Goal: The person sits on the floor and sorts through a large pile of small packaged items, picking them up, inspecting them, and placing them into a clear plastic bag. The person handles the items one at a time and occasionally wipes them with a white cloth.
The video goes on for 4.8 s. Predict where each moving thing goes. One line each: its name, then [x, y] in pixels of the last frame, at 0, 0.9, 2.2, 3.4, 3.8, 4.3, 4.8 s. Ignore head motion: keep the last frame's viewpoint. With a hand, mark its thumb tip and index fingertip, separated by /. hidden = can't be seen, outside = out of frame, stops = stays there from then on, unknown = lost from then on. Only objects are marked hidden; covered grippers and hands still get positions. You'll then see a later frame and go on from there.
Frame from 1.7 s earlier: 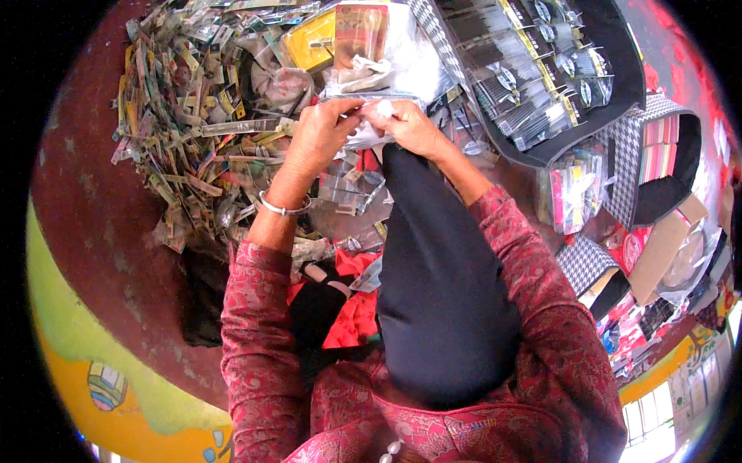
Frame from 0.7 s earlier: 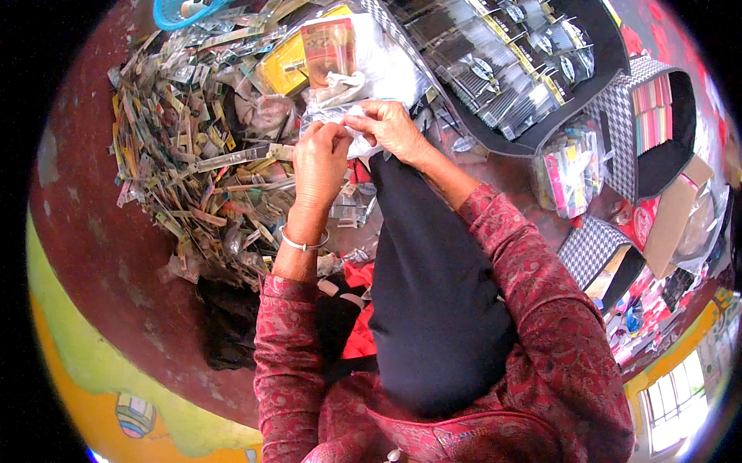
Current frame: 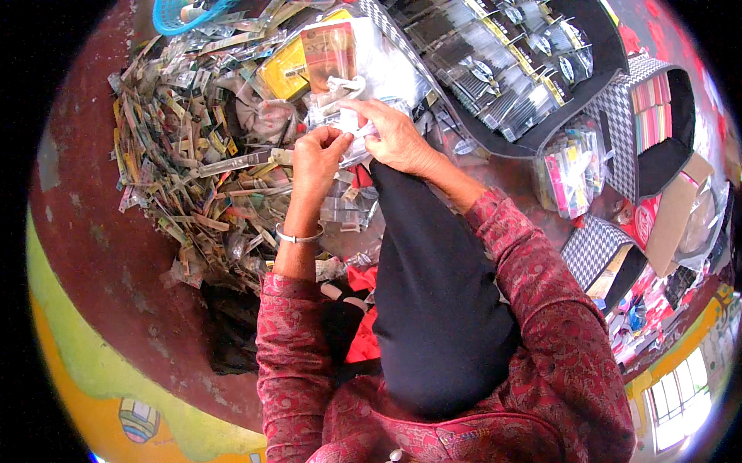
left hand: [350, 135]/[346, 142] [343, 145]/[342, 135] [342, 142]/[333, 147] [329, 140]/[324, 140] [343, 142]/[336, 145] [334, 139]/[329, 148] [330, 141]/[327, 150]
right hand: [368, 133]/[354, 117] [364, 140]/[352, 135] [346, 110]/[350, 113] [358, 128]/[354, 118] [355, 109]/[348, 110] [365, 105]/[365, 103] [364, 114]/[365, 111]

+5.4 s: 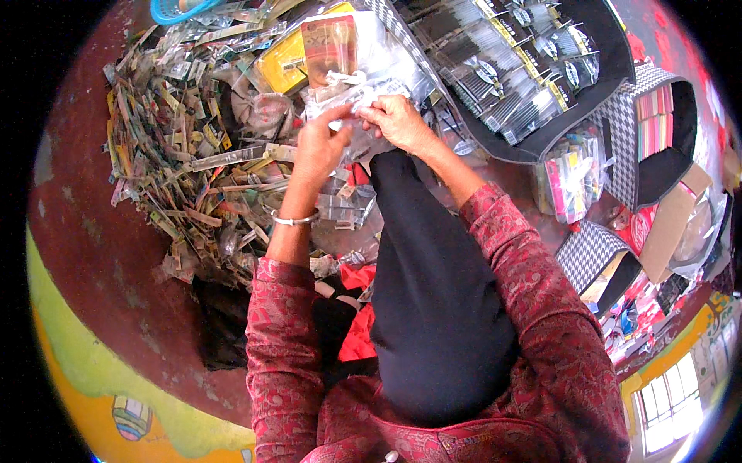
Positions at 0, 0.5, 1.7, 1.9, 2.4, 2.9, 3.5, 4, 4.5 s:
left hand: [350, 121]/[347, 101] [360, 122]/[363, 128] [364, 124]/[359, 128] [362, 125]/[354, 124] [375, 134]/[366, 132] [370, 131]/[365, 130] [375, 133]/[371, 128] [371, 130]/[367, 128] [365, 131]/[360, 121]
right hand: [359, 114]/[364, 124] [359, 111]/[363, 108] [373, 118]/[368, 116] [377, 120]/[375, 116] [381, 131]/[384, 138] [385, 126]/[380, 129] [387, 130]/[384, 134] [387, 120]/[391, 114] [382, 129]/[385, 127]

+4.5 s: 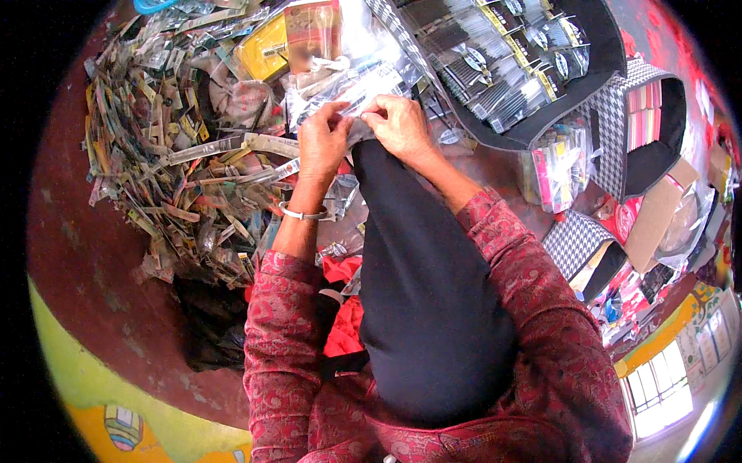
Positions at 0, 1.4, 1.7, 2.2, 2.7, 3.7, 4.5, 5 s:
clear plastic bag of packets: [352, 95] [448, 161] [536, 178] [564, 148] [552, 145] hidden hidden hidden
left hand: [347, 118]/[342, 107] [267, 274]/[259, 254] [280, 293]/[278, 272] [283, 305]/[282, 292] [296, 314]/[291, 299] [221, 334]/[216, 335] [285, 339]/[269, 319] [299, 328]/[284, 308]
right hand: [365, 116]/[369, 113] [471, 181]/[474, 178] [560, 208]/[564, 204] [592, 161]/[591, 155] [558, 155]/[589, 137] [271, 87]/[277, 65] [268, 125]/[268, 105] [291, 219]/[293, 204]

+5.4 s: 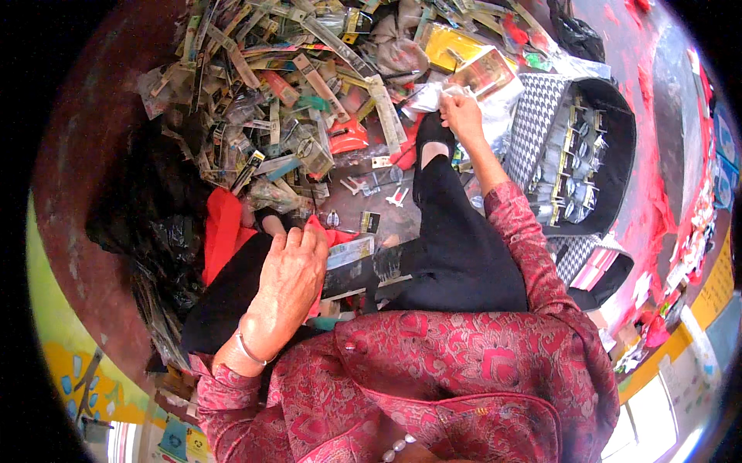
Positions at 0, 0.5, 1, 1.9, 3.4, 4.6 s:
white cloth: [450, 93] [450, 93] [450, 93] [442, 39] [415, 37] [415, 37]
clear brownish plastic box: [483, 74] [483, 74] [483, 74] [483, 74] [488, 85] [522, 35]
right hand: [444, 100]/[444, 114] [476, 130]/[485, 127] [482, 105]/[478, 107] [465, 52]/[460, 52] [489, 101]/[496, 110] [528, 47]/[528, 47]

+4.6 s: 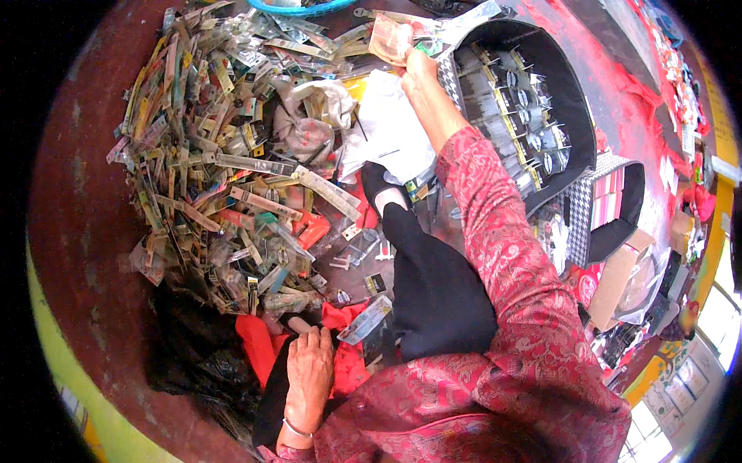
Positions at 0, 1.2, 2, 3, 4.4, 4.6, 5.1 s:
heap of slim plastic packets: [220, 168] [207, 160] [213, 170] [188, 172] [220, 169] [227, 176] [190, 204]
left hand: [328, 349]/[323, 331] [310, 334]/[306, 322] [325, 341]/[319, 322] [313, 333]/[308, 321] [321, 339]/[317, 326] stops
right hand: [404, 46]/[405, 44] [314, 65]/[314, 50] [248, 192]/[244, 168] [250, 34]/[273, 22] [271, 210]/[246, 201] [289, 234]/[266, 229] [207, 75]/[215, 78]

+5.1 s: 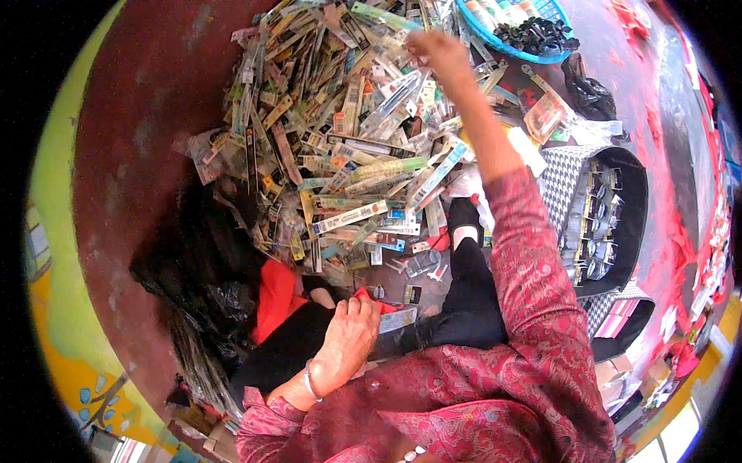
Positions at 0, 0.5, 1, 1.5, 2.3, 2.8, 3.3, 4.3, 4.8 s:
heap of slim plastic packets: [342, 139] [331, 129] [341, 119] [337, 140] [341, 136] [344, 135] [342, 141] [333, 150] [324, 162]
right hand: [412, 38]/[409, 43] [333, 52]/[349, 52] [307, 141]/[291, 113] [340, 208]/[323, 164] [342, 148]/[355, 120] [352, 162]/[351, 123] [364, 188]/[360, 165] [353, 142]/[345, 126] [273, 137]/[282, 91]

